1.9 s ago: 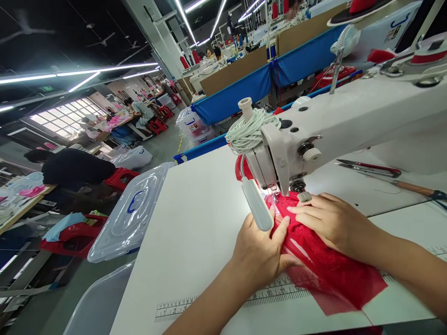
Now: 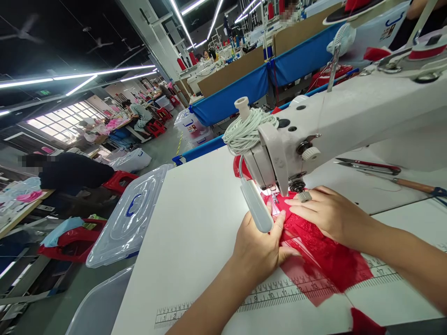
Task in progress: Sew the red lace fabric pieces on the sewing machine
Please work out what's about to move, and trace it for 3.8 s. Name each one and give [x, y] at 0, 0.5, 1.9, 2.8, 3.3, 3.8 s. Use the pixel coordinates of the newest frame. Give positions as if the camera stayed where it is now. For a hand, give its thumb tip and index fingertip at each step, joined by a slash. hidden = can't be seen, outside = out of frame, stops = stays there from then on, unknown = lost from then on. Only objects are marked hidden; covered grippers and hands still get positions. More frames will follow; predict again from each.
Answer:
red lace fabric piece: [318, 249] [319, 253] [317, 250] [313, 246] [310, 244] [310, 243]
right hand: [310, 209]/[292, 215] [314, 218]/[291, 227] [320, 218]/[310, 230] [314, 215]/[290, 220] [316, 219]/[300, 229] [315, 217]/[301, 228]

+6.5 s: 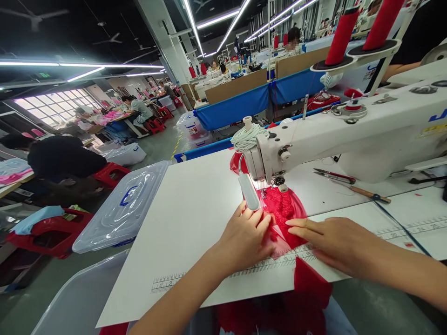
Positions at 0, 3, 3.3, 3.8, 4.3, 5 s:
right hand: [319, 241]/[293, 236] [293, 203]/[289, 217] [291, 205]/[284, 216] [286, 207]/[277, 213] [293, 208]/[278, 210] [291, 209]/[285, 215]

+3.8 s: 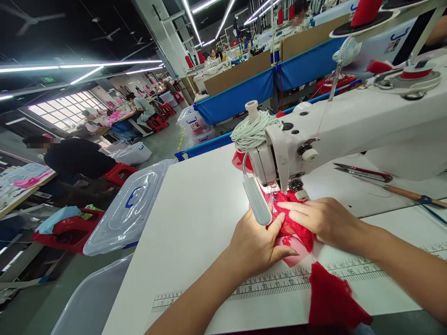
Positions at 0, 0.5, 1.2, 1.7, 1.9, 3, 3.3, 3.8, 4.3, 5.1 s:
red lace fabric piece: [292, 228] [292, 228] [291, 225] [290, 223] [291, 225] [291, 226] [290, 224] [290, 219] [289, 217] [286, 212]
left hand: [300, 257]/[281, 214] [303, 256]/[283, 215] [295, 243]/[280, 212] [292, 244]/[279, 211] [301, 261]/[281, 212] [300, 256]/[282, 216] [302, 250]/[281, 216] [310, 270]/[285, 218] [299, 253]/[281, 213] [313, 273]/[286, 221]
right hand: [303, 214]/[291, 220] [311, 215]/[292, 217] [308, 215]/[301, 223] unknown

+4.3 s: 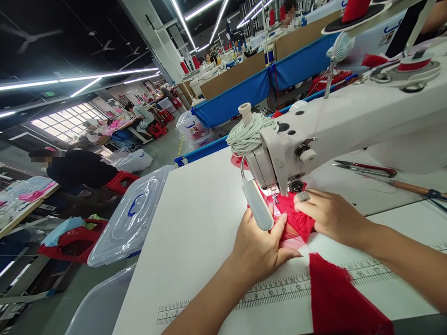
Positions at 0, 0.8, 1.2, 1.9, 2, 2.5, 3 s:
red lace fabric piece: [292, 219] [289, 214] [288, 212] [282, 204] [282, 203] [282, 206] [284, 209]
left hand: [305, 256]/[283, 215] [321, 278]/[290, 223] [288, 235]/[284, 223] [273, 218]/[284, 215] [276, 218]/[281, 223] [282, 220]/[285, 228] [315, 269]/[291, 225]
right hand: [320, 212]/[311, 221] [317, 209]/[310, 222] [305, 211]/[303, 218] [293, 213]/[287, 216] [294, 213]/[287, 216] [298, 217]/[288, 214] [306, 216]/[299, 226]

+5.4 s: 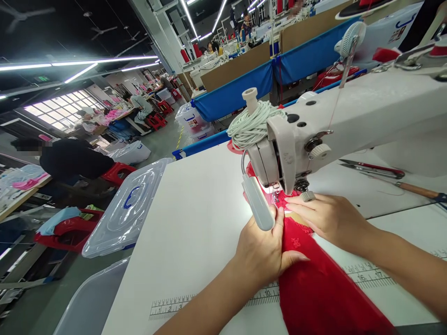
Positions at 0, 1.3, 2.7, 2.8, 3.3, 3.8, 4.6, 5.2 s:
red lace fabric piece: [277, 198] [271, 194] [247, 189] stops
red lace fabric piece: [320, 285] [320, 279] [333, 279] [331, 271] [332, 273] [338, 260] [332, 272] [321, 286]
left hand: [314, 262]/[281, 209] [307, 250]/[280, 208] [314, 273]/[304, 247] [312, 276]/[301, 253] [314, 282]/[300, 265] [300, 262]/[287, 239] [310, 240]/[312, 250] [316, 235]/[289, 249]
right hand: [301, 211]/[288, 213] [312, 212]/[288, 209] unknown

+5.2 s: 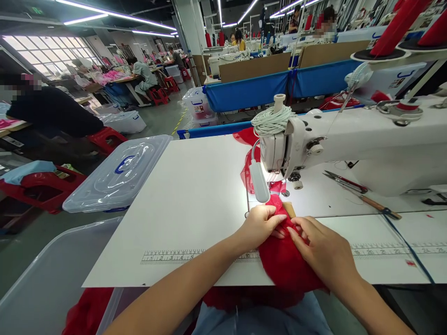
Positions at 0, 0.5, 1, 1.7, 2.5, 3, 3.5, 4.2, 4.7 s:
red lace fabric piece: [289, 251] [290, 251] [292, 253] [294, 244] [295, 243] [294, 243] [293, 241] stops
left hand: [295, 213]/[271, 223] [278, 217]/[273, 212] [267, 213]/[265, 225] [280, 230]/[272, 204] [282, 226]/[271, 201] [276, 222]/[271, 198] [280, 223]/[271, 199] [284, 243]/[274, 207] [282, 234]/[273, 203]
right hand: [295, 225]/[295, 229] [301, 220]/[290, 219] [283, 215]/[268, 209] [288, 214]/[271, 205] [290, 209]/[273, 198] [288, 209]/[272, 199] [287, 208]/[271, 200] [295, 213]/[278, 210] [295, 207]/[278, 204]

